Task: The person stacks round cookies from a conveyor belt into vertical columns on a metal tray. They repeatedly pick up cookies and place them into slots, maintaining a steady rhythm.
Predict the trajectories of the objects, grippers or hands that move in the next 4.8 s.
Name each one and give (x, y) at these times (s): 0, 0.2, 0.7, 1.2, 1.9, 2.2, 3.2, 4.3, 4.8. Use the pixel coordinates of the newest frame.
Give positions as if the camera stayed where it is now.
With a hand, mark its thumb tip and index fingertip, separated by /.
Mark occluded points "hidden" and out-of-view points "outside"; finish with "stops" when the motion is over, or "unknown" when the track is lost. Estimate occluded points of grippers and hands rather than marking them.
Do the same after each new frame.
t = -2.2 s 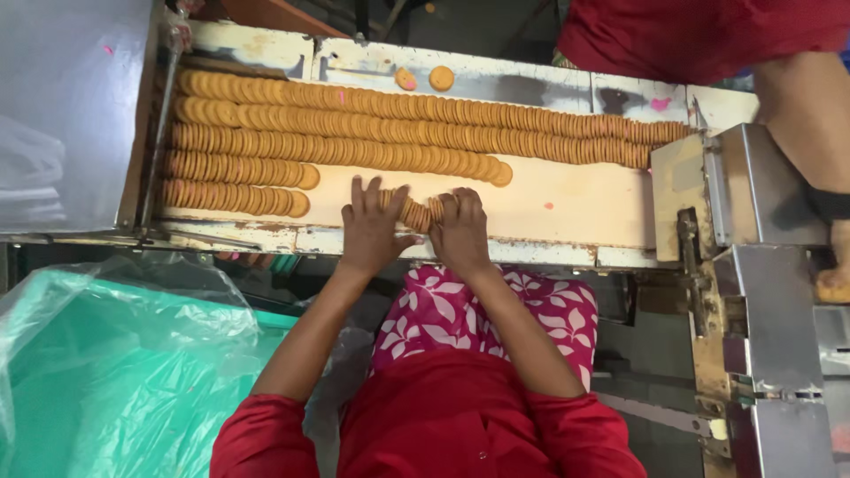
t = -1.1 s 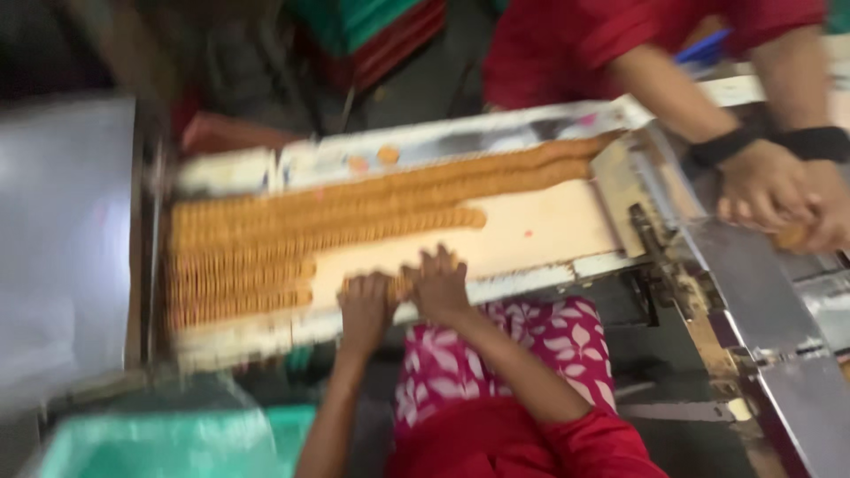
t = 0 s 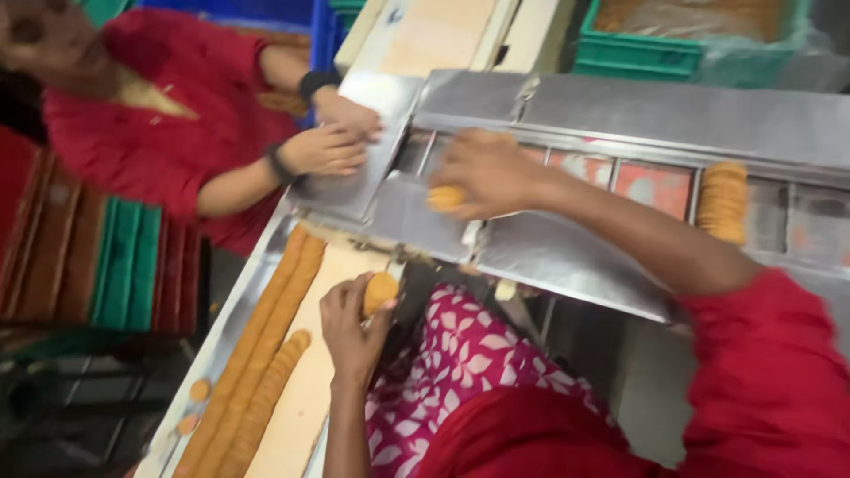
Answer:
stack of round cookies: (467, 173) (615, 199) (665, 236) (729, 225) hidden hidden hidden hidden hidden
stack of round cookies: (376, 292) (465, 203) (535, 186) (582, 186) hidden hidden hidden hidden hidden
stack of round cookies: hidden hidden hidden hidden (273, 350) (271, 353) (315, 349) (663, 186) (759, 191)
stack of round cookies: hidden hidden hidden hidden (248, 408) (239, 415) (283, 398) (525, 148) (595, 161)
left hand: (392, 303)/(369, 275) (475, 214)/(460, 182) (543, 207)/(512, 165) (568, 259)/(548, 213) (391, 379)/(377, 357) (261, 436)/(234, 424) (326, 378)/(295, 366) (544, 150)/(513, 134) (580, 236)/(551, 191)
right hand: (461, 217)/(440, 187) (612, 224)/(587, 194) (693, 227)/(627, 202) (767, 204)/(731, 182) (367, 302)/(355, 303) (318, 318)/(305, 304) (334, 365)/(304, 356) (684, 212)/(634, 196) (831, 122)/(819, 85)

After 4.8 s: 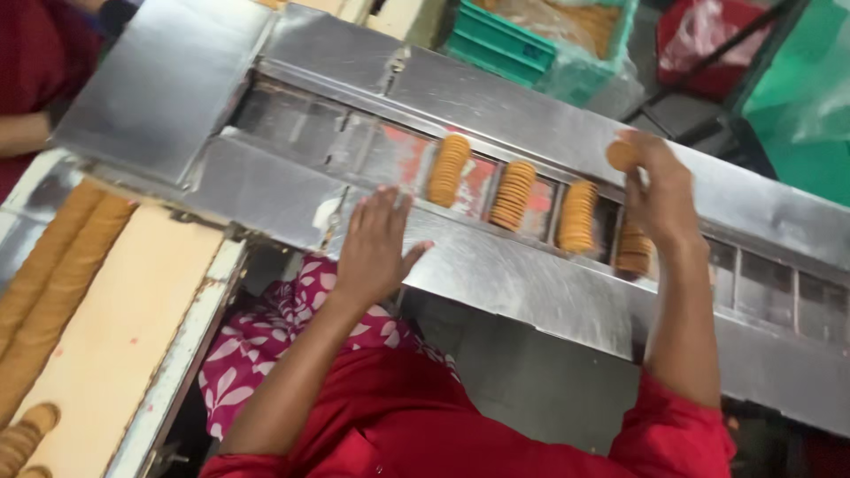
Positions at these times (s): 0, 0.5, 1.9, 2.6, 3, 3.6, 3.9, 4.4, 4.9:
stack of round cookies: hidden hidden outside outside outside (327, 177) (381, 207) (381, 207) hidden
stack of round cookies: hidden hidden outside outside (16, 475) (178, 386) (188, 390) (197, 421) outside
single round cookie: (622, 155) (179, 377) hidden hidden hidden hidden hidden hidden hidden
single round cookie: hidden hidden hidden hidden hidden hidden (442, 65) (157, 324) (117, 391)
left hand: (429, 243)/(405, 194) (274, 399)/(259, 366) outside outside (98, 434)/(38, 426) (224, 382)/(193, 355) (231, 385)/(203, 354) (243, 412)/(210, 387) (191, 471)/(168, 452)
right hand: (631, 165)/(627, 132) (192, 370)/(167, 368) outside outside (156, 226)/(110, 178) (397, 173)/(349, 141) (451, 79)/(420, 36) (184, 314)/(156, 325) (130, 400)/(124, 373)

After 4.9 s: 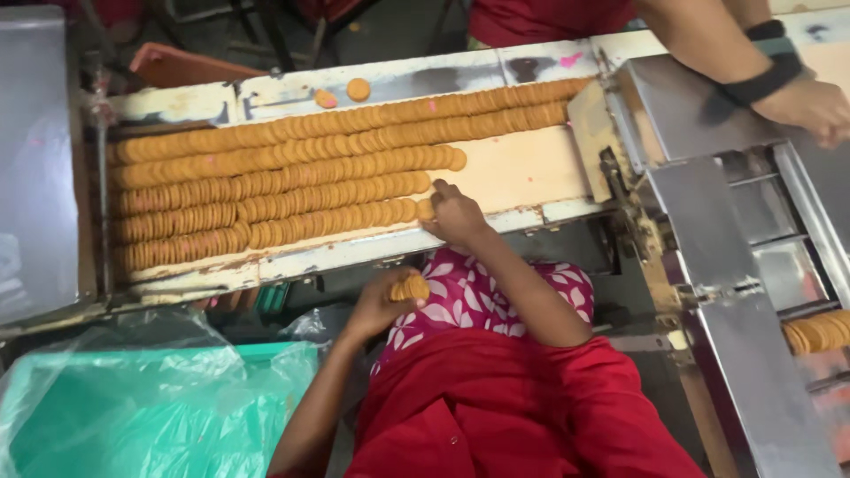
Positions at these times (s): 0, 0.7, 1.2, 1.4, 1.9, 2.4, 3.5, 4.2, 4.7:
stack of round cookies: (409, 288) (803, 242) (829, 306) (829, 306) hidden hidden hidden hidden hidden
stack of round cookies: hidden hidden hidden hidden (400, 225) (396, 224) (665, 171) (824, 328) (824, 328)
stack of round cookies: hidden hidden hidden hidden (326, 237) (342, 236) (389, 241) (398, 240) (394, 232)
single round cookie: hidden hidden hidden hidden hidden hidden hidden outside (502, 187)
left hand: (422, 306)/(415, 277) (756, 256)/(790, 208) (696, 325)/(721, 287) (543, 322)/(555, 288) (304, 262)/(299, 232) (342, 258)/(337, 228) (395, 253)/(383, 225) (394, 249)/(383, 221) (408, 248)/(399, 218)
right hand: (427, 223)/(438, 205) (785, 246)/(793, 248) outside outside (423, 241)/(432, 199) (420, 242)/(409, 212) (628, 207)/(637, 159) outside (511, 191)/(503, 184)

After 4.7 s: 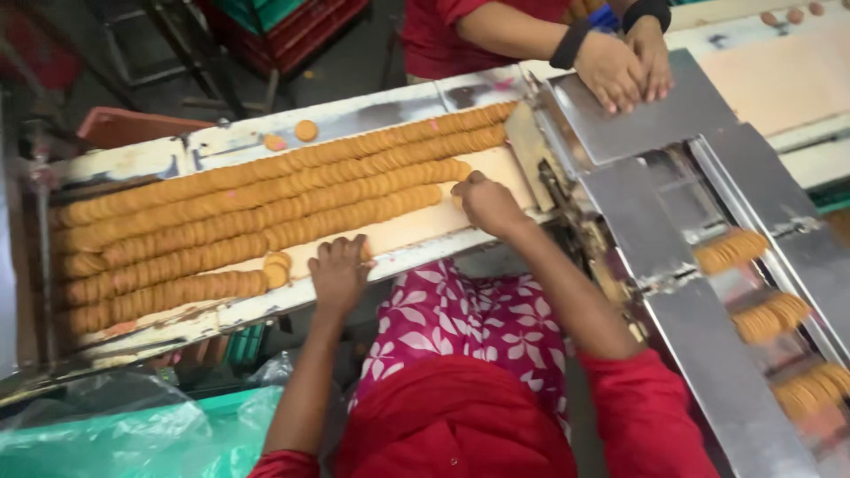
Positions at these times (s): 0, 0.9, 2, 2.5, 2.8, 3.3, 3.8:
stack of round cookies: (352, 252) (515, 179) (763, 386) (763, 386) (763, 386) hidden hidden
stack of round cookies: hidden hidden hidden (414, 209) (423, 211) (439, 228) (488, 179)
stack of round cookies: hidden hidden hidden (351, 226) (380, 223) (383, 240) (427, 209)
left hand: (373, 266)/(361, 237) (486, 196)/(484, 160) (579, 312)/(600, 273) (329, 248)/(327, 221) (364, 240)/(363, 212) (412, 256)/(404, 222) (442, 226)/(432, 192)
right hand: (468, 201)/(460, 194) (502, 183)/(519, 165) (666, 185)/(661, 176) (447, 214)/(444, 200) (438, 225)/(444, 190) (418, 253)/(416, 222) (475, 197)/(484, 155)

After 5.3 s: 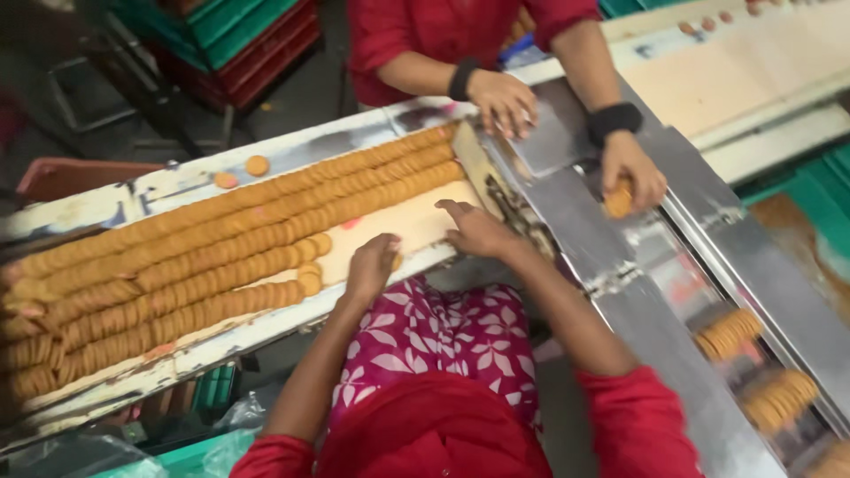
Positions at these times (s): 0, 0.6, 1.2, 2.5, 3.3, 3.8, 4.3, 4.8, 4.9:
stack of round cookies: hidden (407, 193) (424, 209) (647, 195) (748, 362) stops
stack of round cookies: hidden (358, 207) (382, 216) (586, 200) (665, 242) stops
left hand: (396, 244)/(397, 239) (339, 216)/(338, 197) (375, 233)/(370, 199) (608, 221)/(601, 187) (586, 288)/(591, 247) (397, 304)/(398, 284) (384, 273)/(375, 234) (336, 273)/(323, 243) (293, 290)/(272, 257)
right hand: (451, 235)/(442, 201) (420, 205)/(416, 173) (419, 213)/(412, 187) (646, 219)/(666, 176) (692, 223)/(686, 212) (405, 251)/(410, 237) (395, 243)/(403, 236) (364, 269)/(353, 239) (355, 278)/(351, 240)

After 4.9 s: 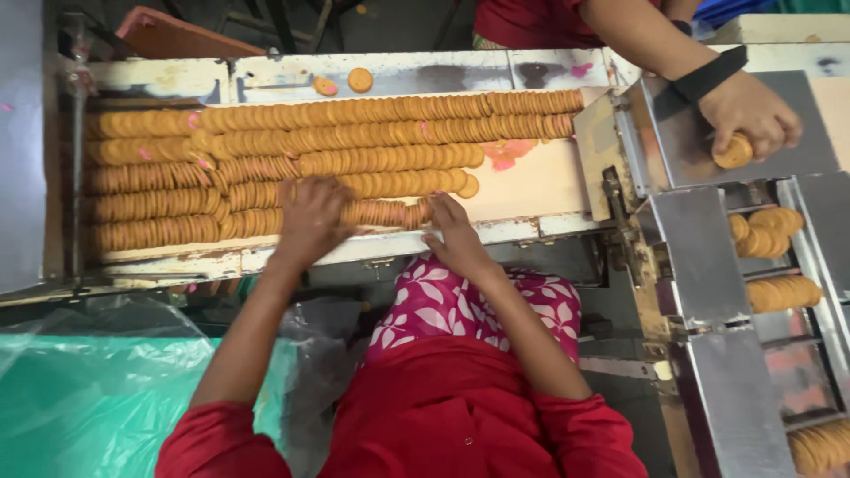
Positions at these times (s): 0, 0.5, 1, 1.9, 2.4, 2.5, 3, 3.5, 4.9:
stack of round cookies: (409, 214) (439, 216) (456, 219) outside outside outside outside hidden hidden
stack of round cookies: (356, 212) (398, 218) (402, 220) (798, 345) outside outside (827, 392) stops
row of round cookies: hidden hidden hidden hidden hidden hidden (453, 213) (455, 205) (479, 210)
single round cookie: hidden hidden hidden hidden hidden outside (810, 450) (519, 198) hidden
left hand: (361, 234)/(348, 195) (391, 248)/(385, 215) (425, 243)/(424, 208) (825, 391)/outside outside outside (640, 397)/(677, 373) (406, 235)/(403, 203) (453, 233)/(453, 200)
right hand: (425, 237)/(431, 196) (452, 234)/(452, 200) (434, 239)/(434, 204) outside outside outside (808, 458)/(820, 454) (519, 210)/(531, 191) (480, 229)/(483, 196)

